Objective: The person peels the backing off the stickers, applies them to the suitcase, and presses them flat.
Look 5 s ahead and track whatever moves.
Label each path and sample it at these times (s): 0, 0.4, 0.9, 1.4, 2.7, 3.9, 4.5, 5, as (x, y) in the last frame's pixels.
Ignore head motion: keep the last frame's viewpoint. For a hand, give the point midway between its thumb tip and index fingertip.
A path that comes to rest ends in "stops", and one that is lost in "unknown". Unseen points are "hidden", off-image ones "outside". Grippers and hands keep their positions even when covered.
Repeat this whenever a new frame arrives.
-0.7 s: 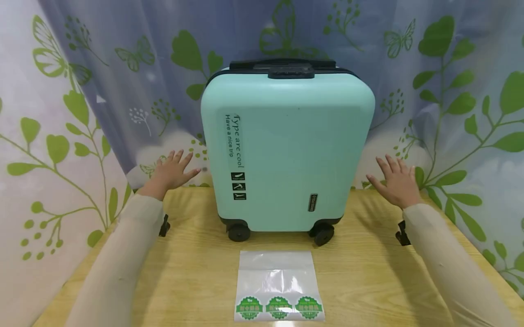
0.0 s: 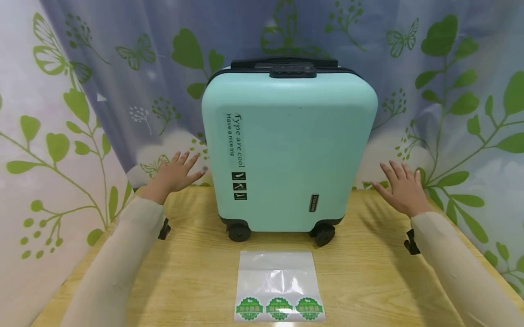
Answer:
glossy white sticker backing sheet: (278, 285) (278, 285) (278, 285) (278, 285) (278, 285) (278, 275) (281, 272) (288, 271)
round green sticker: (249, 308) (249, 308) (249, 308) (249, 308) (249, 308) (247, 306) (251, 298) (253, 291)
round green sticker: (279, 308) (279, 308) (279, 308) (279, 308) (279, 308) (274, 304) (276, 297) (280, 302)
right hand: (371, 173) (373, 178) (369, 186) (359, 203) (285, 270) (254, 298) (258, 292) (260, 286)

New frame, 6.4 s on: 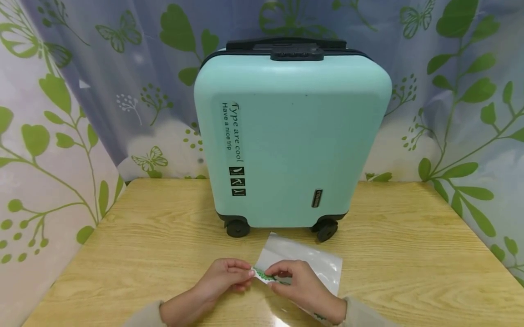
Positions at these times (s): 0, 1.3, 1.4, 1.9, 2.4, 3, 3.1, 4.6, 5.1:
glossy white sticker backing sheet: (301, 263) (305, 268) (305, 268) (305, 270) (300, 264) (298, 262) (298, 262) (291, 278) (293, 282)
round green sticker: (263, 275) (268, 275) (268, 275) (267, 275) (268, 276) (266, 278) (267, 278) (279, 272) (282, 266)
left hand: (255, 266) (263, 267) (263, 267) (266, 268) (268, 270) (266, 273) (265, 274) (255, 291) (252, 297)
right hand: (264, 274) (267, 267) (267, 267) (263, 270) (265, 274) (265, 273) (266, 273) (286, 258) (290, 253)

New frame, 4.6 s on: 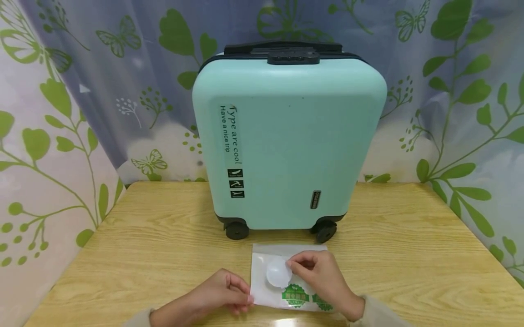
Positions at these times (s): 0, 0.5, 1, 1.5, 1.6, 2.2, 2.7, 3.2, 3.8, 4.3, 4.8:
round green sticker: (278, 273) (281, 267) (286, 259) (290, 242) (290, 239) (291, 230) (291, 229) (292, 232) (287, 227) (290, 216) (290, 219)
left hand: (254, 293) (251, 298) (243, 291) (252, 265) (256, 260) (281, 241) (285, 229) (287, 223) (285, 224) (279, 224) (279, 225)
right hand: (285, 259) (289, 254) (293, 247) (297, 232) (298, 229) (299, 222) (298, 225) (295, 228) (296, 229) (305, 214) (302, 212)

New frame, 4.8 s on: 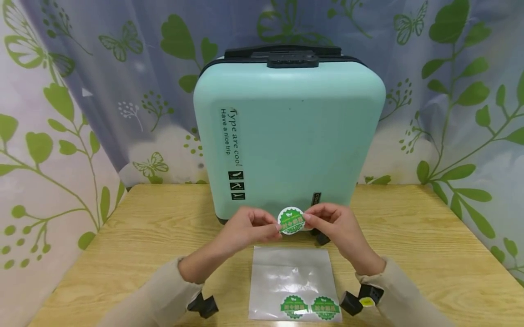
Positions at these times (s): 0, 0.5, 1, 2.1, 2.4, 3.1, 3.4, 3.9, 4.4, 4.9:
round green sticker: (291, 221) (289, 206) (286, 189) (284, 137) (283, 128) (284, 125) stops
left hand: (280, 227) (278, 212) (275, 192) (272, 143) (269, 133) (270, 130) stops
right hand: (302, 214) (301, 205) (299, 191) (295, 143) (295, 134) (297, 129) stops

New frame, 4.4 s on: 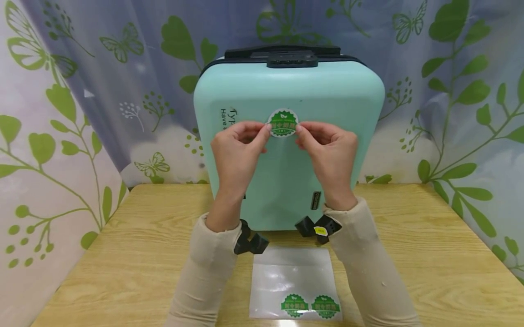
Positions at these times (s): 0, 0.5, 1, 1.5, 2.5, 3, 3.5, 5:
left hand: (269, 129) (269, 128) (268, 129) (268, 130) (268, 130) (267, 130) (271, 125) (301, 128)
right hand: (294, 128) (294, 128) (294, 128) (295, 129) (295, 128) (297, 127) (299, 127) (310, 145)

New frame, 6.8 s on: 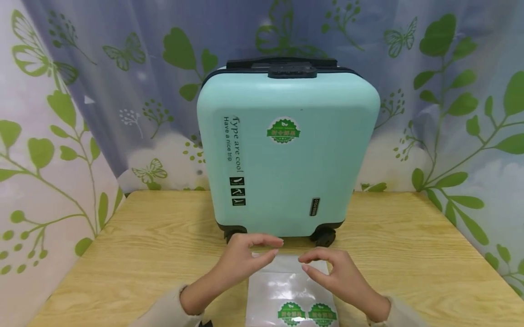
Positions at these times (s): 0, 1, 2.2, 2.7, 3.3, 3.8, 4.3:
round green sticker: (292, 314) (292, 314) (292, 311) (294, 309) (295, 305) (292, 302) (288, 301)
left hand: (281, 244) (280, 293) (281, 302) (281, 300) (282, 298) stops
right hand: (297, 258) (290, 300) (291, 304) (290, 306) (287, 301) (288, 298) (288, 296)

